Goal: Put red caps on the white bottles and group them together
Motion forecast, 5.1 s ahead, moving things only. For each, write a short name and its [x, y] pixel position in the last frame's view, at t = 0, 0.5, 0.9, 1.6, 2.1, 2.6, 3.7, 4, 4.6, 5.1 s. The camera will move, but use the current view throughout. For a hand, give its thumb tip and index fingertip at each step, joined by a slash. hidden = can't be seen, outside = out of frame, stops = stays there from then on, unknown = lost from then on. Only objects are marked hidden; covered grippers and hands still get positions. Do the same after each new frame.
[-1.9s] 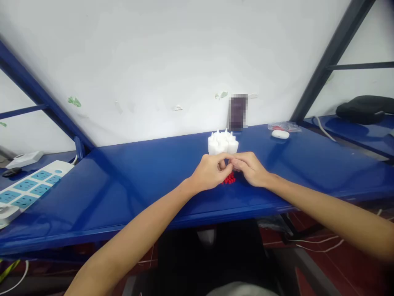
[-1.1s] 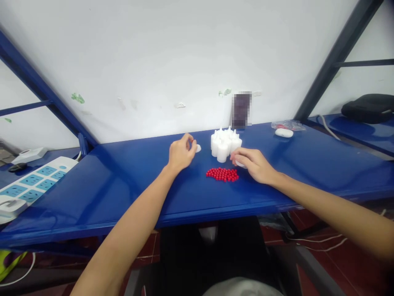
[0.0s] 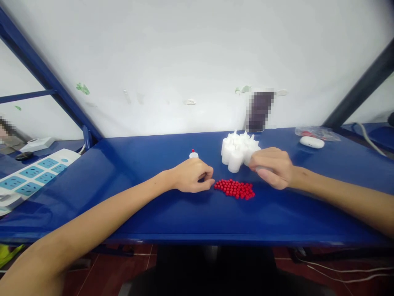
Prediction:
stack of white nozzle lids: [262, 169] [257, 173] [253, 172] [249, 161] [235, 159] hidden [243, 158] [244, 154] [240, 163] [238, 164]
left hand: [213, 183]/[203, 185] [216, 189]/[207, 188] [223, 170]/[215, 176] [228, 165]/[225, 170] [224, 157]/[226, 163] [226, 163]/[227, 160] [196, 148]/[195, 151] [192, 144]/[193, 139] [217, 186]/[211, 185] [222, 184]/[215, 181]
right hand: [258, 171]/[254, 176] [251, 165]/[253, 182] [244, 161]/[239, 175] [239, 149]/[229, 156] [226, 147]/[231, 170] [221, 156]/[234, 169] [240, 152]/[236, 153] [241, 158]/[239, 160] [239, 162]/[241, 169] [239, 162]/[237, 170]

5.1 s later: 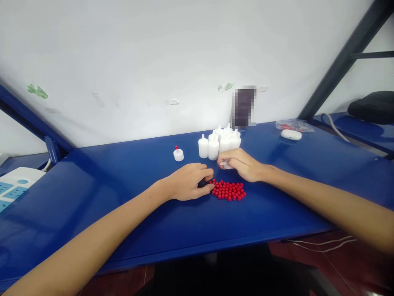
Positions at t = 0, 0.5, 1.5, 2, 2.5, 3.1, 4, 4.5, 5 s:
white nozzle lid with red cap: hidden hidden hidden hidden [172, 140] [178, 151] stops
stack of white nozzle lids: [227, 164] [225, 166] [228, 171] [225, 173] [229, 156] [228, 160] [238, 168] [235, 179] [235, 174]
left hand: [213, 187]/[205, 185] [213, 183]/[204, 187] [218, 178]/[213, 179] [221, 181]/[213, 185] [166, 137]/[162, 150] [178, 142]/[171, 155] [221, 173]/[223, 168] [226, 181]/[221, 182] [227, 188]/[223, 183]
right hand: [228, 163]/[226, 171] [224, 163]/[228, 172] [215, 179]/[218, 174] [218, 182]/[213, 175] [222, 161]/[223, 163] [217, 165]/[212, 154] [230, 171]/[222, 163] [231, 182]/[217, 182] [231, 184]/[219, 190]

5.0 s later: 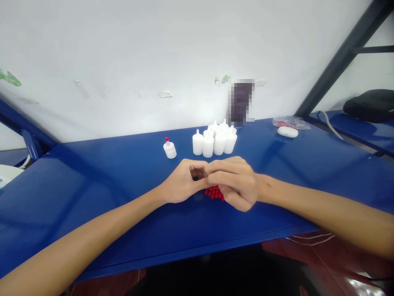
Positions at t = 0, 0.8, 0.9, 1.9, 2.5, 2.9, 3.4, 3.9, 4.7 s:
white nozzle lid with red cap: hidden [163, 134] [163, 134] [167, 144] [167, 144] [167, 144] [167, 144] [167, 144] [164, 141]
white nozzle lid with red cap: hidden hidden hidden [231, 167] [232, 179] [225, 180] [214, 174] [161, 128] [160, 136]
stack of white nozzle lids: [208, 146] [208, 146] [208, 146] [208, 146] [208, 146] [208, 146] [208, 146] [208, 146] [214, 160]
left hand: [220, 188]/[216, 183] [159, 127]/[156, 137] [161, 129]/[157, 137] [211, 172]/[211, 171] [221, 180]/[219, 175] [218, 179]/[216, 159] [214, 166]/[210, 153] [158, 124]/[156, 121] [156, 129]/[157, 124]
right hand: [225, 184]/[211, 191] [229, 164]/[222, 167] [228, 164]/[223, 167] [230, 165]/[236, 169] [221, 180]/[226, 184] [217, 178]/[208, 180] [209, 179]/[200, 172] [227, 143]/[221, 139] [212, 152]/[213, 152]

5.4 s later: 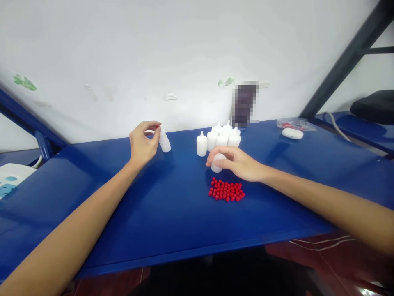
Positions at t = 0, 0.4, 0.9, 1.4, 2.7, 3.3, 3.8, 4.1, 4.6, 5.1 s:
stack of white nozzle lids: [218, 163] [232, 154] [232, 158] [233, 159] [226, 164] [224, 165] hidden hidden hidden hidden
white nozzle lid with red cap: hidden hidden hidden hidden hidden hidden hidden hidden [190, 143] [179, 150]
left hand: [159, 129]/[162, 124] [158, 129]/[161, 121] [205, 181]/[221, 180] [211, 186]/[221, 186] [209, 184]/[213, 180] [210, 178]/[213, 178] [215, 173]/[220, 174] [216, 173]/[220, 174] [186, 143]/[185, 142] [190, 150]/[189, 147]
right hand: [212, 162]/[209, 164] [212, 167]/[226, 162] [218, 161]/[224, 168] [219, 158]/[225, 167] [217, 166]/[215, 169] [213, 170]/[219, 172] [211, 172]/[222, 177] [210, 173]/[219, 175] [218, 158]/[209, 156] [213, 163]/[221, 171]

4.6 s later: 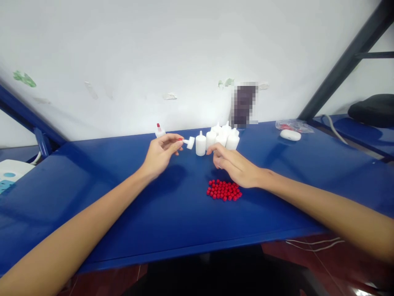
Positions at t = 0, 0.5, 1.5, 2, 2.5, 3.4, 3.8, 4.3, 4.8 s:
white nozzle lid with red cap: [190, 143] [179, 150] stops
white nozzle lid with red cap: hidden hidden hidden [199, 147] [179, 140] [179, 149] stops
left hand: [185, 143]/[184, 141] [189, 150]/[188, 147] [211, 172]/[218, 169] [192, 148]/[189, 144] [175, 140]/[173, 140] [206, 183]/[206, 180] [211, 183]/[217, 178] [212, 176]/[216, 176] [210, 171]/[216, 168]
right hand: [217, 158]/[208, 156] [212, 163]/[220, 171] [214, 171]/[220, 179] [216, 159]/[203, 155] [210, 163]/[205, 166] [223, 160]/[224, 166] [219, 160]/[221, 167] [219, 169]/[219, 173] [211, 173]/[220, 176]

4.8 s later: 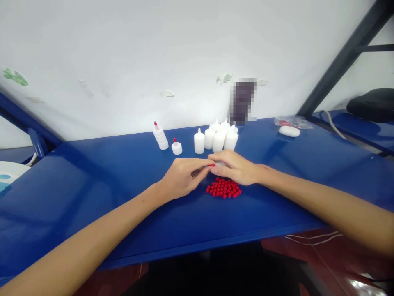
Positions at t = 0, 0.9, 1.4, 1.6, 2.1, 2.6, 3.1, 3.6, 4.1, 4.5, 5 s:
stack of white nozzle lids: [220, 165] [239, 133] [250, 116] [241, 118] [235, 127] hidden hidden hidden hidden hidden hidden
white nozzle lid with red cap: hidden hidden [173, 133] [174, 142] [175, 146] [172, 141] stops
stack of white nozzle lids: [231, 141] [231, 141] [231, 141] [231, 141] [230, 140] [232, 148] [225, 155] [219, 162] [219, 164] [222, 157] [221, 159]
white nozzle lid with red cap: hidden hidden hidden hidden hidden hidden hidden hidden hidden [178, 133] [170, 135]
left hand: [209, 169]/[215, 166] [213, 168]/[220, 166] [169, 131]/[169, 132] [173, 137]/[172, 140] [181, 143]/[178, 145] [189, 157]/[187, 157] [200, 165]/[200, 161] [211, 168]/[213, 166] [213, 170]/[218, 169] [176, 133]/[173, 134] [172, 130]/[172, 126]
right hand: [209, 171]/[219, 174] [209, 165]/[214, 175] [244, 122]/[241, 108] [236, 125]/[235, 112] [231, 129]/[231, 125] [230, 135]/[232, 138] [218, 150]/[212, 156] [210, 168]/[212, 166] [203, 172]/[222, 173] [209, 158]/[217, 166] [208, 161]/[214, 167]

